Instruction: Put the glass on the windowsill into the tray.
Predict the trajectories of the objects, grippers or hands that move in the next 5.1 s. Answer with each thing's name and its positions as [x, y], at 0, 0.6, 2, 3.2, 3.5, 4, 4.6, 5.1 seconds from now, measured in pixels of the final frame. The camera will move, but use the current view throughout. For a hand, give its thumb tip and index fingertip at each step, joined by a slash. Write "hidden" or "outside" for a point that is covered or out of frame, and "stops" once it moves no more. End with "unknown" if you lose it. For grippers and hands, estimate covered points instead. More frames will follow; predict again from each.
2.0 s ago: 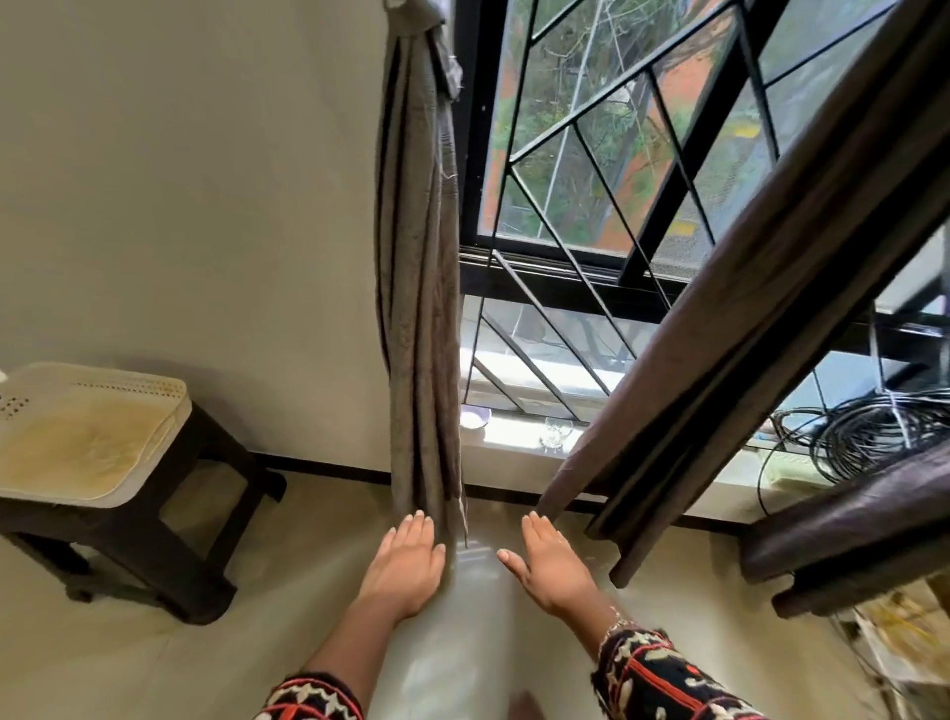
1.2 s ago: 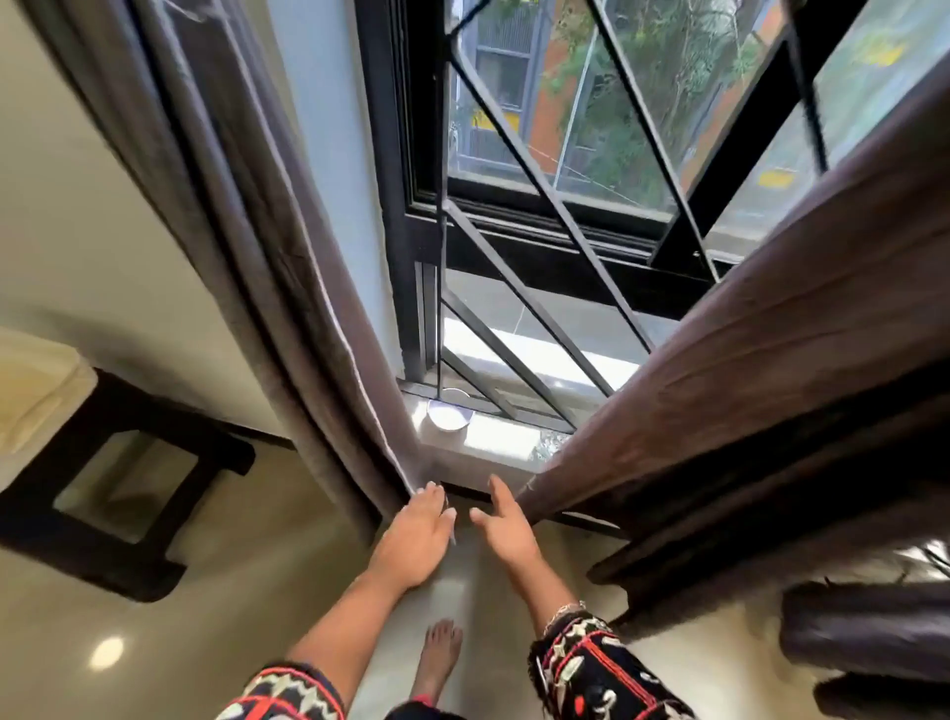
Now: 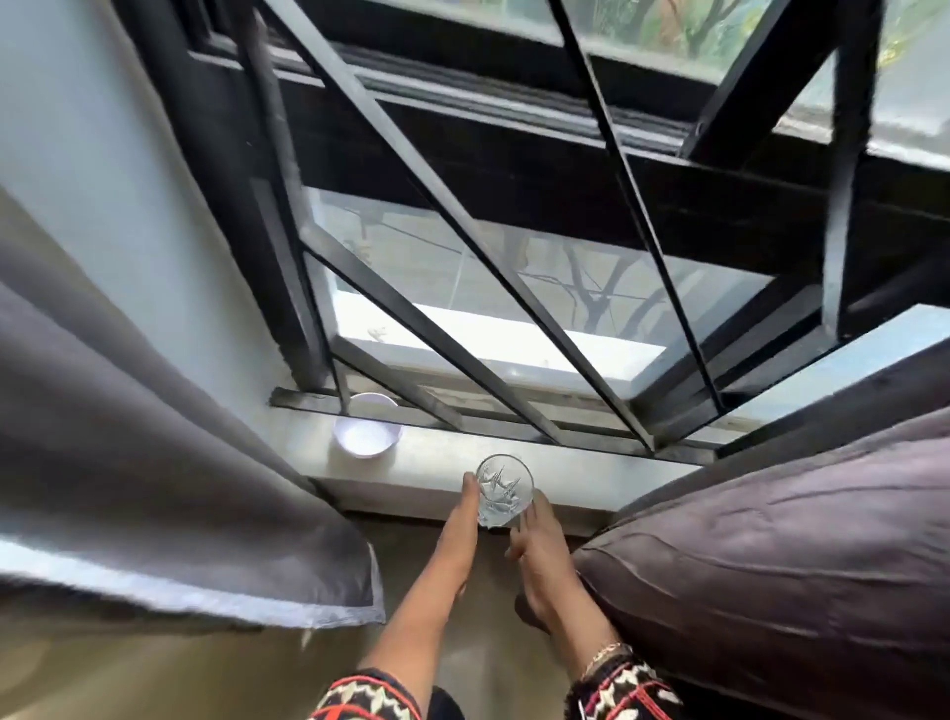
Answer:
clear patterned drinking glass: [503, 488] [420, 562] outside outside outside stops
left hand: [470, 474]/[494, 477] [307, 570]/[366, 540] unknown
right hand: [511, 560]/[503, 487] [459, 597]/[425, 554] unknown

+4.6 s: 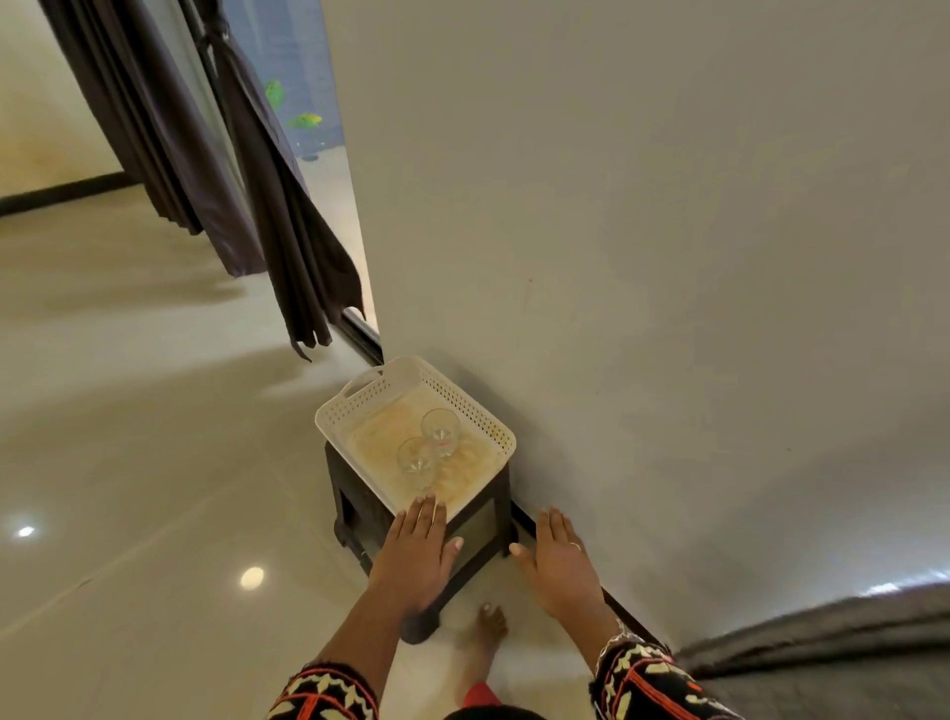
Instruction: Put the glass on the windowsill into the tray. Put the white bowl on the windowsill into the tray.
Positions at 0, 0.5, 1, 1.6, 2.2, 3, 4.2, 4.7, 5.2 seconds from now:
small white bowl: [854, 682] [854, 682] [854, 682] [854, 682] [816, 663] outside [555, 548] [418, 426] [384, 403]
left hand: [460, 535]/[442, 497] [615, 673]/[594, 604] outside outside [797, 647]/[776, 633] outside [501, 524]/[517, 524] [369, 422]/[389, 421] [343, 412]/[365, 417]
right hand: [517, 542]/[545, 504] [675, 714]/[702, 649] outside outside [904, 694]/[858, 683] outside [606, 522]/[575, 531] [452, 385]/[439, 410] [395, 365]/[396, 393]

